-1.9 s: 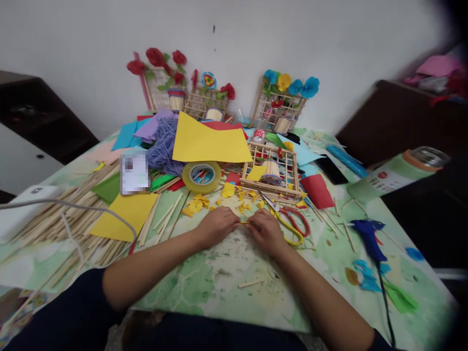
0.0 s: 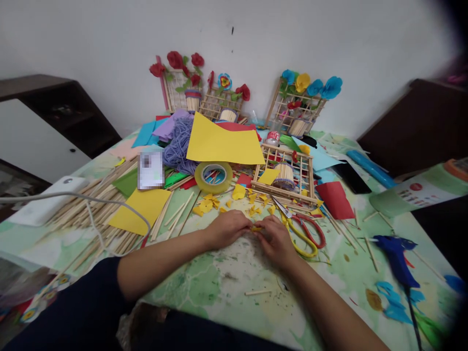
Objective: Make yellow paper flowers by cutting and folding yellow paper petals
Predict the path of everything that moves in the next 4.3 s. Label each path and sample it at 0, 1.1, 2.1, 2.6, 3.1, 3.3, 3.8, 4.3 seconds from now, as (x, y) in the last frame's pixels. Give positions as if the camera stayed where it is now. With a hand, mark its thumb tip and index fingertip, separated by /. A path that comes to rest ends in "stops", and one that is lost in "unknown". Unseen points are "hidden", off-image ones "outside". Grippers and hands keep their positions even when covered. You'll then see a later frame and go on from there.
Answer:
small folded yellow paper piece: (254, 228) (257, 228) (257, 227) (255, 228) (256, 227) (258, 229) (264, 229) (264, 225)
left hand: (251, 231)/(251, 230) (193, 163)/(193, 165) (168, 162)/(138, 158) (170, 168)/(144, 155) (188, 151)/(177, 134) (254, 219)/(257, 216) (261, 234)/(262, 232) (263, 231)/(259, 229)
right hand: (257, 232)/(253, 227) (258, 231)/(256, 230) (257, 230)/(255, 228) (257, 232)/(255, 228) (259, 229)/(256, 226) (260, 228)/(261, 227) (270, 224)/(265, 228) (267, 226)/(267, 235)

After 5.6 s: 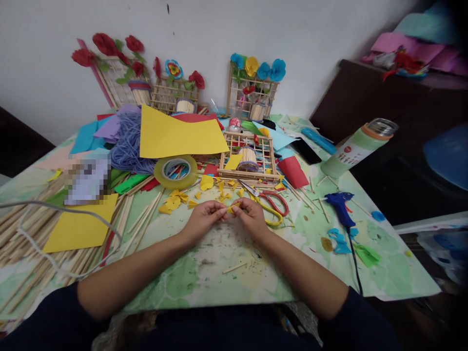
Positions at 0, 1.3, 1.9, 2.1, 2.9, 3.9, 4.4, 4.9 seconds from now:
smartphone with a dark reddish case: (88, 180) (85, 181) (109, 166) (118, 161) (216, 201) (220, 198) stops
left hand: (228, 210)/(226, 210) (75, 149)/(78, 149) unknown
right hand: (232, 207)/(232, 207) (230, 206)/(231, 204) (235, 206)/(235, 199) (223, 216)/(225, 198) (213, 225)/(222, 204) (218, 224)/(226, 202) stops

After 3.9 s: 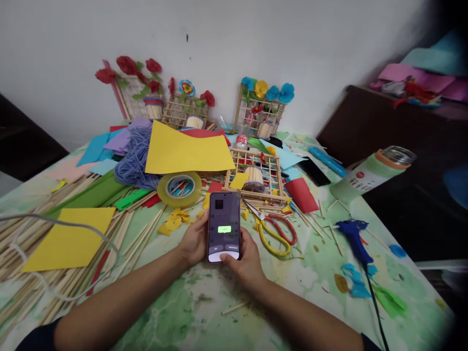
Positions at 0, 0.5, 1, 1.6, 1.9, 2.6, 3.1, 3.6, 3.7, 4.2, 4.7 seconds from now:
smartphone with a dark reddish case: (224, 226) (224, 226) (224, 227) (223, 229) (224, 227) (223, 231) (220, 234) (211, 235) (208, 232) (204, 226) (199, 218)
left hand: (211, 210)/(223, 211) (210, 211)/(236, 215) (210, 211)/(236, 215) (210, 211)/(236, 216) (210, 211)/(235, 215) (207, 210)/(239, 219) (206, 211)/(237, 218) (199, 211)/(227, 212) (197, 211)/(224, 208) (191, 205)/(219, 203) (185, 200)/(215, 202)
right hand: (220, 255)/(229, 228) (222, 255)/(229, 226) (222, 255)/(229, 227) (221, 256)/(229, 227) (221, 255)/(227, 226) (221, 259)/(228, 227) (217, 261)/(226, 228) (237, 238)/(234, 230) (242, 232)/(239, 226) stops

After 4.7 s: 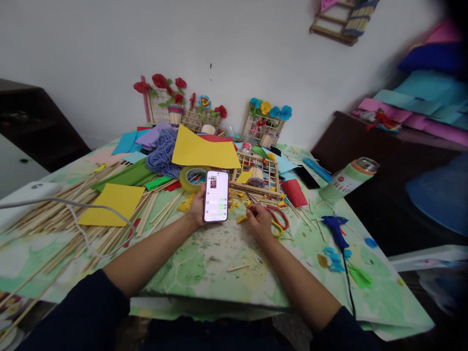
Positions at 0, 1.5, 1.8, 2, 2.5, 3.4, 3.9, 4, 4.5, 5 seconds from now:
small folded yellow paper piece: (242, 219) (242, 219) (241, 216) (239, 215) (234, 203) (231, 209) (225, 198) (226, 197) (229, 202) (228, 202)
smartphone with a dark reddish case: (216, 196) hidden hidden (137, 172) stops
scissors with yellow and red handles: (275, 216) (275, 216) (275, 216) (275, 216) (264, 209) (263, 207) (248, 222) (247, 222) (244, 228) (243, 229)
right hand: (249, 211)/(246, 210) (240, 223)/(236, 208) (239, 217)/(239, 210) (239, 216)/(239, 212) (257, 209)/(258, 205) (265, 213)/(269, 194) (244, 228)/(249, 207) (244, 228)/(248, 206) (239, 232)/(243, 209) (238, 233)/(243, 210)

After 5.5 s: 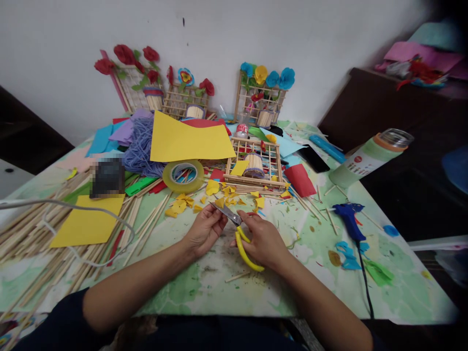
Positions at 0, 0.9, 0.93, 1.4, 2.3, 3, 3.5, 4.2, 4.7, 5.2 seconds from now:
left hand: (224, 209)/(221, 204) (221, 211)/(217, 211) (220, 211)/(217, 211) (218, 209)/(215, 210) (215, 203)/(210, 199) (223, 210)/(219, 205) (222, 210)/(221, 206) (220, 210)/(216, 211) (217, 204)/(215, 203) (216, 203)/(215, 197)
right hand: (234, 239)/(237, 211) (237, 239)/(236, 221) (237, 239)/(236, 222) (239, 235)/(238, 222) (239, 234)/(243, 207) (234, 239)/(238, 210) (234, 239)/(237, 215) (237, 237)/(236, 225) (240, 231)/(243, 210) (240, 229)/(244, 209)

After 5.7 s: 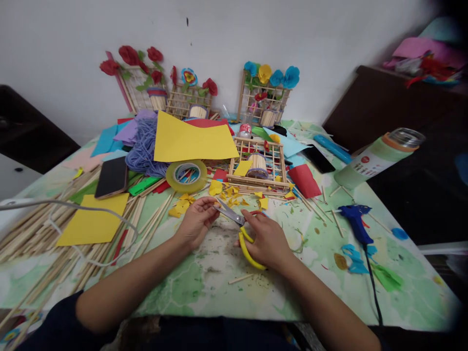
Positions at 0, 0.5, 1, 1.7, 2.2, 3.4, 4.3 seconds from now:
small folded yellow paper piece: (217, 205) (219, 208) (219, 210) (221, 209) (223, 209) (242, 235) (241, 230)
scissors with yellow and red handles: (244, 230) (243, 230) (244, 231) (245, 233) (246, 230) (257, 225) (260, 225)
left hand: (219, 205)/(214, 199) (221, 209)/(215, 204) (222, 211)/(217, 205) (224, 210)/(219, 206) (224, 210)/(219, 207) (239, 237)/(239, 234) (239, 230)/(235, 231)
right hand: (238, 239)/(242, 211) (240, 239)/(241, 211) (238, 239)/(241, 212) (239, 240)/(241, 215) (240, 237)/(239, 219) (246, 234)/(246, 216) (246, 228)/(248, 214)

